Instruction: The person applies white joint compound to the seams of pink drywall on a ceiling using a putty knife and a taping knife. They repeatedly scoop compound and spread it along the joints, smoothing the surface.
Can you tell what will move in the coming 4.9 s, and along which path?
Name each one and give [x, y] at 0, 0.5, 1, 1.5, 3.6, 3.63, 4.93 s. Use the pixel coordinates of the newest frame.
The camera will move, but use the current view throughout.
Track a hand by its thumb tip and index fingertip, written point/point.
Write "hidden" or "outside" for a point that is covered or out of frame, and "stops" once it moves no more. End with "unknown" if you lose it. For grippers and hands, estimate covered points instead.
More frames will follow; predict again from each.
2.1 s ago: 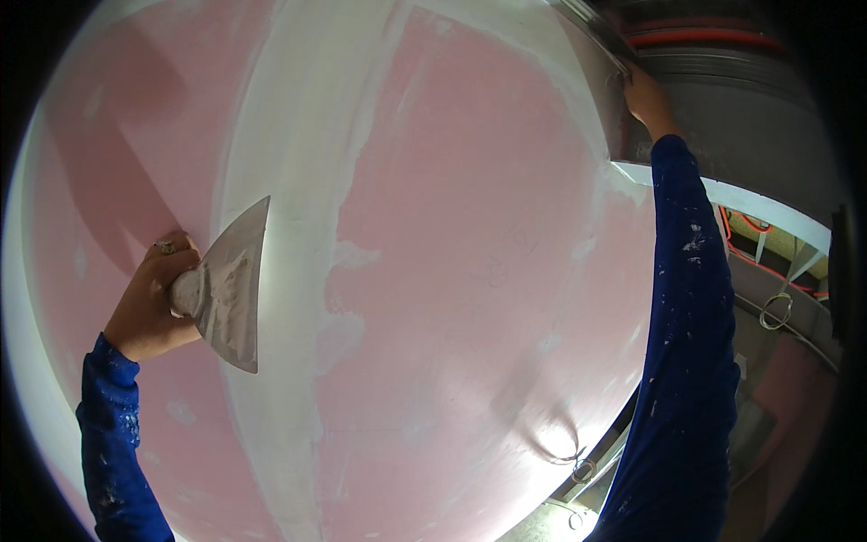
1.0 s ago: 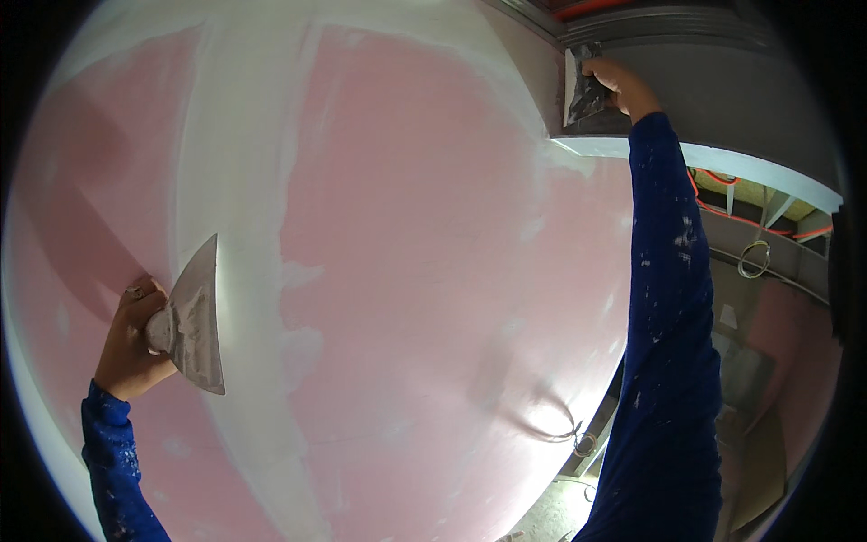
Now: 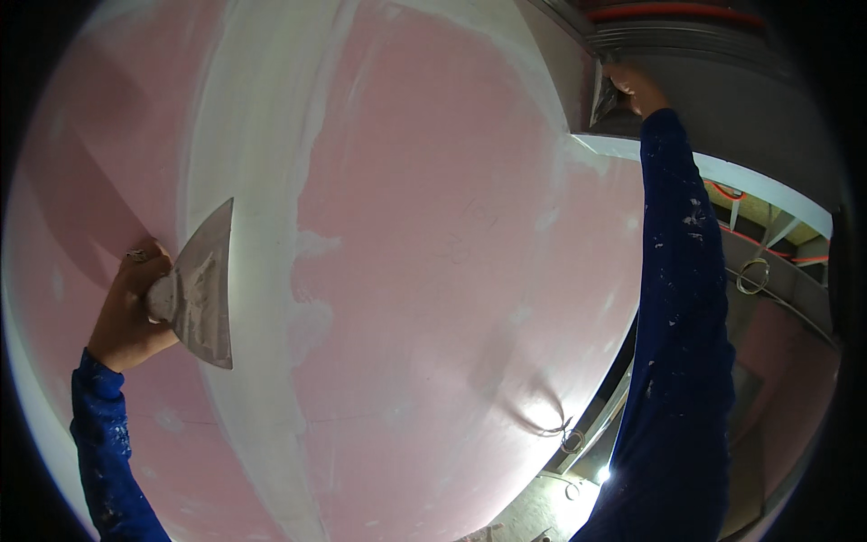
dark rectangular scraper blade: [606, 92] [576, 76] [596, 94] [569, 70] [608, 93] [607, 92] [579, 64]
right hand: [599, 60]/[593, 67] [553, 42]/[558, 45] [582, 72]/[588, 73] [549, 48]/[558, 48] [599, 65]/[600, 68] [597, 66]/[598, 68] [566, 46]/[570, 52]

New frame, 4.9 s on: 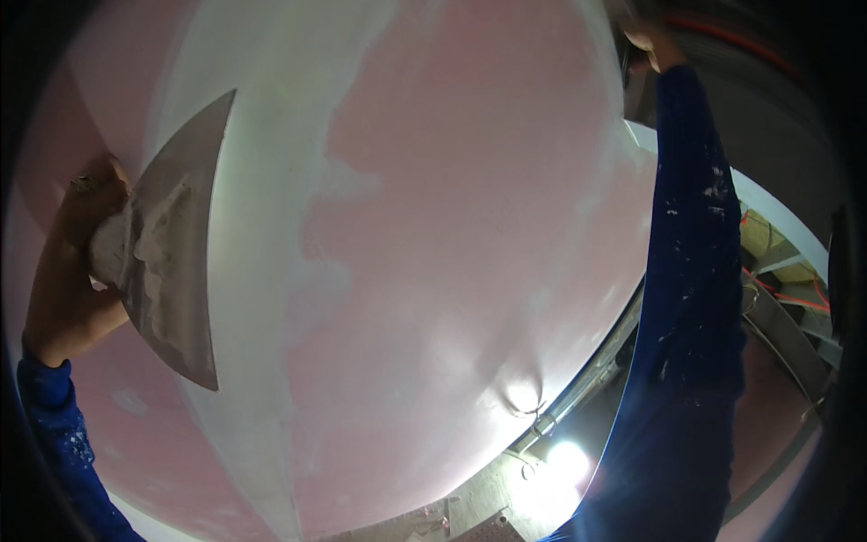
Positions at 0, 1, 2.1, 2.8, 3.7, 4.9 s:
triangular putty knife with handle: [156, 248] [381, 480] [423, 456] [459, 457] [477, 191] [503, 206]
dark rectangular scraper blade: [630, 54] [463, 477] [534, 492] [518, 519] [720, 154] [650, 102]
left hand: [145, 272]/[124, 216] [369, 505]/[355, 483] [394, 476]/[401, 444] [410, 461]/[425, 432] [414, 194]/[414, 164] [428, 232]/[421, 175]
right hand: [623, 34]/[623, 40] [459, 492]/[456, 475] [520, 507]/[519, 486] [542, 518]/[517, 510] [724, 164]/[711, 160] [642, 79]/[640, 77]

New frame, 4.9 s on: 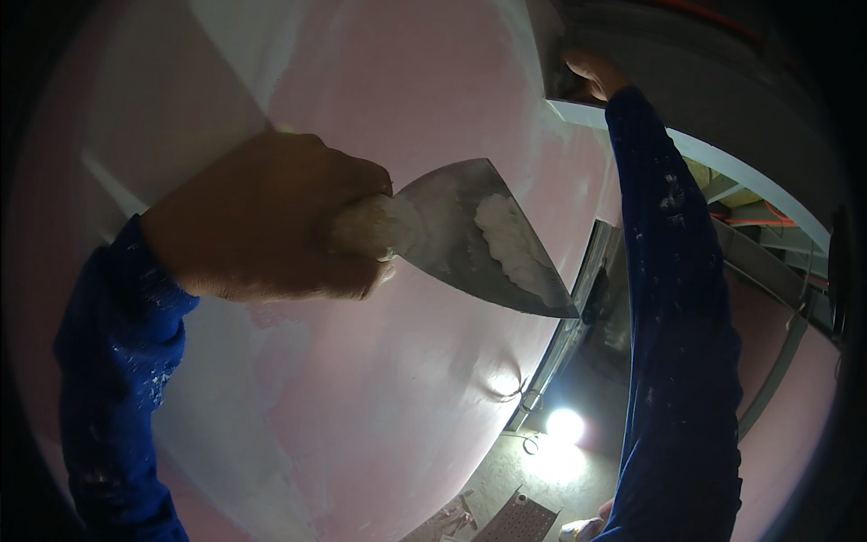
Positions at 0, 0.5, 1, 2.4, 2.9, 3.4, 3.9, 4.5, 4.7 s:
dark rectangular scraper blade: [569, 75] [545, 51] [576, 72] [555, 38] [585, 65] [571, 70] [550, 44] [554, 77] [545, 75]
left hand: [375, 276]/[354, 212] [364, 263]/[353, 208] [354, 265]/[353, 209] [352, 260]/[355, 214] [354, 265]/[355, 213] [354, 266]/[358, 208] [343, 252]/[354, 201] [341, 248]/[356, 192] [344, 251]/[356, 200]
right hand: [558, 54]/[556, 51] [549, 36]/[546, 34] [574, 47]/[566, 40] [550, 26]/[548, 24] [585, 45]/[578, 43] [570, 48]/[563, 46] [558, 13]/[545, 14] [553, 56]/[551, 57] [542, 57]/[543, 59]

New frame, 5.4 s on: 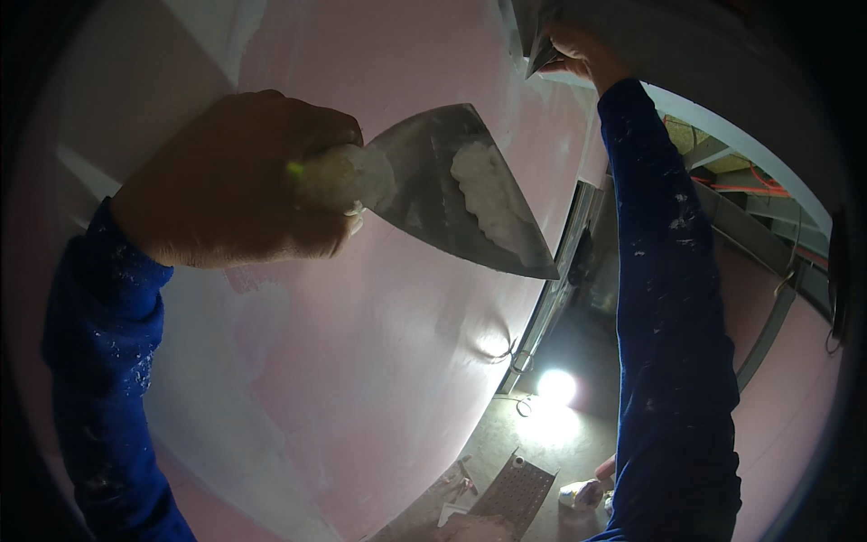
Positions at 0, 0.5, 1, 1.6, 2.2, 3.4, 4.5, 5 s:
triangular putty knife with handle: [413, 182] [413, 183] [411, 187] [414, 187] [420, 186] [420, 181] [346, 310] [422, 484]
dark rectangular scraper blade: [542, 45] [515, 33] [555, 22] [549, 32] [519, 12] [517, 32] [468, 449] [474, 472]
left hand: [319, 205]/[326, 170] [316, 202]/[325, 164] [318, 209]/[318, 182] [324, 219]/[322, 177] [320, 214]/[322, 174] [321, 211]/[326, 167] [336, 365]/[311, 326] [422, 513]/[406, 494]
right hand: [540, 25]/[535, 25] [526, 23]/[523, 26] [561, 4]/[554, 10] [543, 11]/[540, 14] outside [517, 15]/[514, 19] [483, 455]/[472, 442] [484, 472]/[461, 458]

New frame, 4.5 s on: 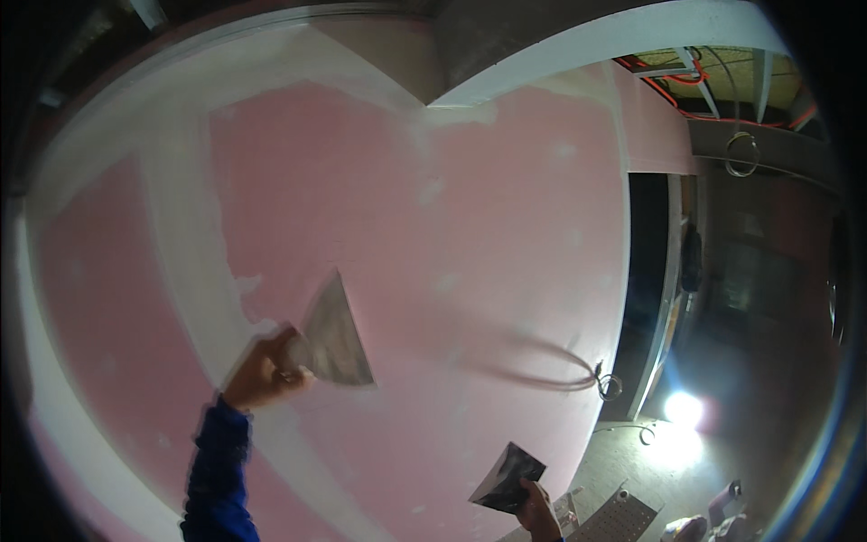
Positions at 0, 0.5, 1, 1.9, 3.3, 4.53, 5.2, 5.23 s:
triangular putty knife with handle: [324, 344] [438, 500] [418, 523] [355, 514] outside stops
dark rectangular scraper blade: [508, 478] [471, 496] [463, 511] [410, 482] [422, 396] [212, 95] [221, 182] [220, 189]
left hand: [311, 376]/[302, 352] [428, 525]/[422, 506] outside/[403, 527] [330, 535]/[327, 511] outside outside outside outside
right hand: [520, 487]/[515, 473] [478, 497]/[464, 480] [462, 520]/[445, 518] [442, 496]/[408, 508] [436, 383]/[419, 379] [241, 95]/[211, 85] [250, 185]/[209, 169] [250, 194]/[209, 178]

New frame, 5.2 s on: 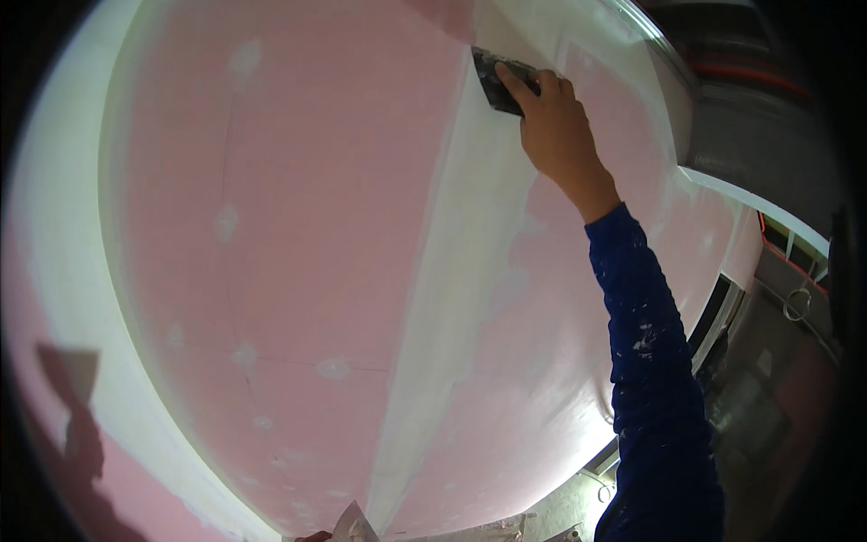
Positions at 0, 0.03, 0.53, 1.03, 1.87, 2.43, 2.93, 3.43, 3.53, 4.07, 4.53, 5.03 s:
triangular putty knife with handle: [351, 527] [350, 526] [354, 533] [349, 531] [369, 524] [376, 524] [373, 516] [370, 523] [372, 522] [370, 523] [383, 508] [387, 518]
dark rectangular scraper blade: [505, 83] [504, 88] [497, 199] [509, 0] [508, 55] [511, 178] [556, 34] [533, 35] [533, 57] [539, 9] [538, 65] [527, 178]
left hand: outside/[331, 535] outside/[331, 534] outside/[338, 531] outside outside/[350, 527] outside/[358, 523] outside/[351, 533] outside/[350, 534] outside/[351, 533] outside/[349, 535] [369, 537]/[364, 515] outside/[368, 522]
right hand: [535, 107]/[503, 63] [533, 115]/[501, 70] [509, 218]/[482, 177] [539, 27]/outside [547, 74]/[503, 45] [523, 195]/[489, 161] [578, 64]/[556, 27] [552, 61]/[531, 22] [555, 74]/[535, 37] [564, 32]/[541, 0] [558, 92]/[536, 58] [536, 195]/[516, 157]

